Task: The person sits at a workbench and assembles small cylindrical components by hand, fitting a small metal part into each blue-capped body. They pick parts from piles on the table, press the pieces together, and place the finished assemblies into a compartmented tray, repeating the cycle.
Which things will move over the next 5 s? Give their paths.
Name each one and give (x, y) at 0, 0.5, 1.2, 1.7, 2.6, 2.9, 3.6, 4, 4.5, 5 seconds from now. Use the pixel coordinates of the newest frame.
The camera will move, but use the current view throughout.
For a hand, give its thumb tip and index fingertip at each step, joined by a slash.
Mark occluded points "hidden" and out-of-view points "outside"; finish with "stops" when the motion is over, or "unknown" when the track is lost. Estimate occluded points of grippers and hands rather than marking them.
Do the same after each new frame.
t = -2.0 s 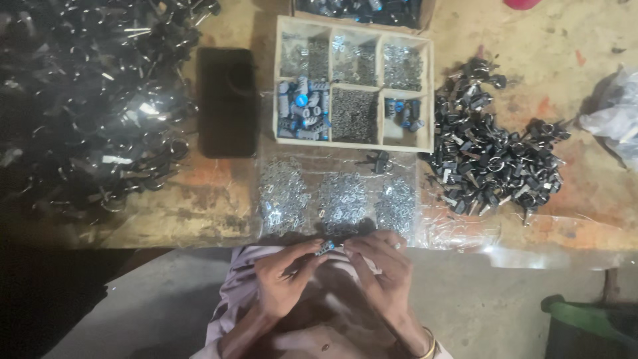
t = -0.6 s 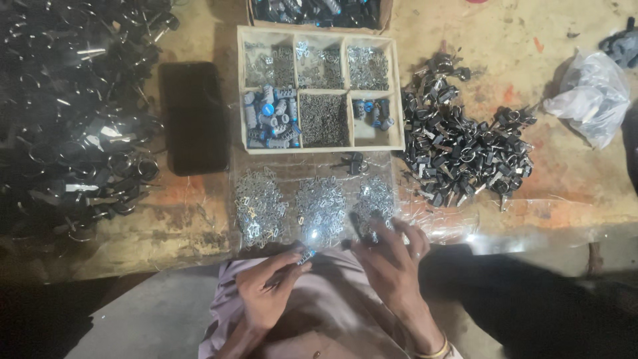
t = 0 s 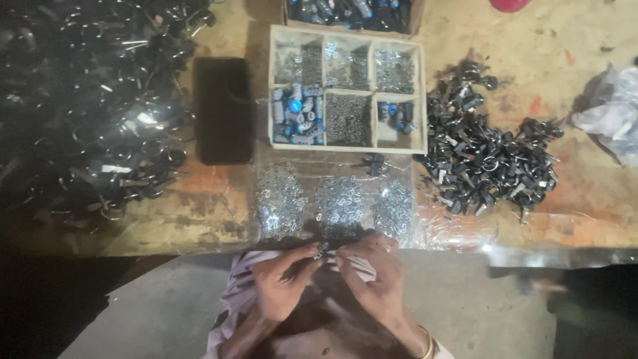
blue-capped lock cylinder: (322, 250) (319, 254) (301, 254) (323, 247) (297, 255) (293, 254) (323, 246) (337, 258) (348, 268) (318, 254)
left hand: (317, 261)/(312, 246) (312, 263)/(308, 251) (299, 263)/(289, 253) (320, 258)/(313, 245) (293, 265)/(285, 255) (292, 263)/(282, 253) (318, 259)/(312, 245) (326, 271)/(327, 263) (340, 278)/(339, 267) (314, 263)/(308, 247)
right hand: (343, 260)/(344, 251) (328, 258)/(335, 248) (330, 257)/(330, 249) (341, 255)/(339, 247) (323, 256)/(325, 239) (320, 255)/(313, 237) (338, 256)/(337, 247) (346, 272)/(346, 263) (371, 275)/(369, 263) (378, 257)/(384, 240)

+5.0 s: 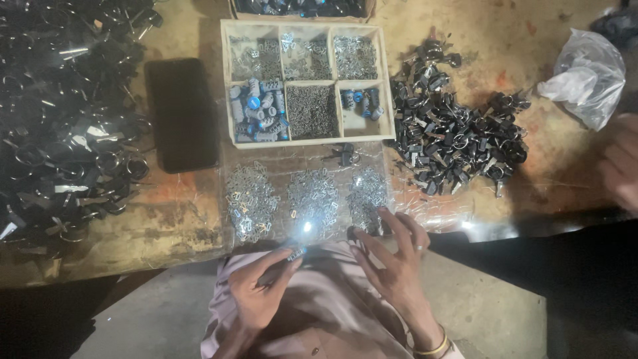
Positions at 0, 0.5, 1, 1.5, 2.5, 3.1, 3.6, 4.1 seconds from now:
blue-capped lock cylinder: (296, 253) (294, 250) (306, 247) (310, 244) (306, 253) (311, 248) (315, 244) (299, 252)
left hand: (293, 264)/(285, 248) (292, 261)/(284, 246) (302, 258)/(293, 245) (302, 258)/(299, 242) (306, 263)/(296, 248) (309, 258)/(298, 245) (305, 261)/(306, 248) (297, 256)/(295, 244)
right hand: (356, 250)/(360, 232) (354, 250)/(360, 228) (339, 259)/(338, 248) (317, 257)/(324, 246) (370, 247)/(379, 235) (348, 257)/(356, 250) (319, 263)/(329, 244) (344, 169)/(344, 154)

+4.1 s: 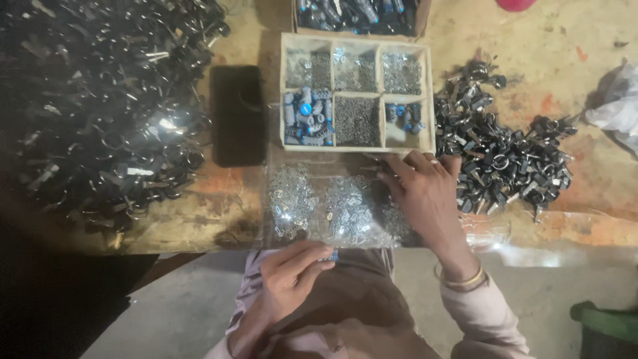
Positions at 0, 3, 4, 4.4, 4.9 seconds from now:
black-headed keys on a ring: hidden hidden (471, 150) (469, 169) (395, 167)
left hand: (327, 260)/(327, 248) (357, 293)/(357, 271) (378, 123)/(381, 118) (368, 118)/(377, 123) (381, 113)/(376, 99)
right hand: (381, 181)/(382, 166) (563, 231)/(573, 207) (475, 157)/(478, 152) (472, 174)/(475, 182) (388, 175)/(398, 159)

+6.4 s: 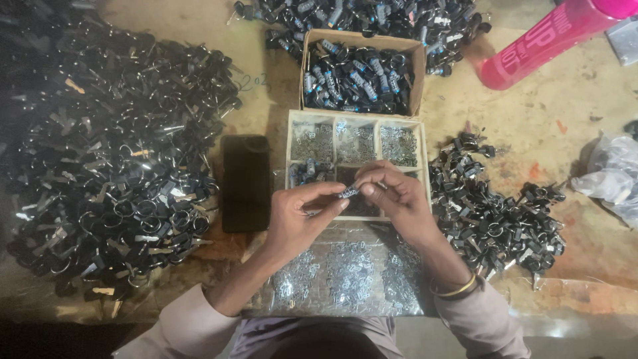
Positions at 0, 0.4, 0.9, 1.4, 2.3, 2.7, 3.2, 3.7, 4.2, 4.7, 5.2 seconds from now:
right hand: (365, 190)/(358, 185) (364, 193)/(356, 186) (364, 194)/(357, 187) (358, 197)/(351, 192) (366, 193)/(367, 183) (370, 180)/(376, 175) (356, 196)/(353, 193) (356, 198)/(352, 193) (361, 191)/(357, 188) (356, 193)/(354, 187) (365, 192)/(362, 186)

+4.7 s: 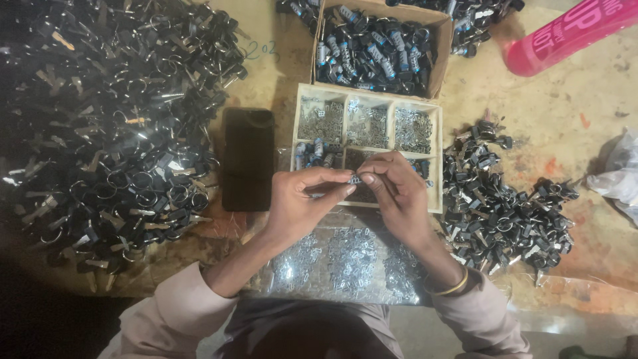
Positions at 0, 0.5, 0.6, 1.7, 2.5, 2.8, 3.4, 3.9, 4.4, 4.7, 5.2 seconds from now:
blue-capped lock cylinder: (356, 179) (359, 179) (359, 179) (356, 183) (357, 178) (340, 201) (287, 284) (327, 299) (336, 296) (338, 294) (357, 322)
left hand: (349, 188)/(349, 174) (349, 189)/(351, 175) (349, 189)/(350, 175) (351, 190)/(352, 179) (348, 186)/(348, 174) (329, 213)/(327, 198) (281, 297)/(275, 280) (320, 312)/(318, 295) (329, 309)/(326, 291) (328, 310)/(328, 292) (347, 333)/(348, 321)
right hand: (365, 177)/(362, 170) (373, 177)/(371, 170) (373, 176)/(373, 170) (364, 184)/(361, 175) (407, 228)/(402, 217) (368, 263)/(371, 250) (318, 307)/(324, 270) (351, 308)/(351, 299) (354, 304)/(352, 294) (350, 306)/(358, 287) (368, 331)/(367, 319)

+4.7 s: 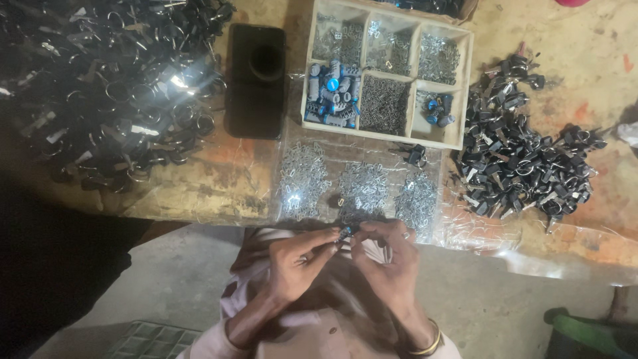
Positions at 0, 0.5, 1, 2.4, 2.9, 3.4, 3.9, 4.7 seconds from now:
blue-capped lock cylinder: (344, 233) (361, 261) (358, 260) (345, 236) (346, 241) (332, 238) (341, 235) (317, 232)
left hand: (333, 248)/(334, 231) (351, 270)/(353, 259) (347, 271)/(349, 256) (336, 248)/(334, 234) (335, 253)/(335, 239) (325, 250)/(321, 238) (330, 248)/(330, 233) (311, 246)/(307, 233)
right hand: (355, 245)/(365, 227) (371, 269)/(371, 257) (399, 261)/(407, 251) (362, 250)/(367, 244) (354, 250)/(361, 242) (355, 244)/(357, 239) (351, 244)/(357, 231) (341, 242)/(342, 235)

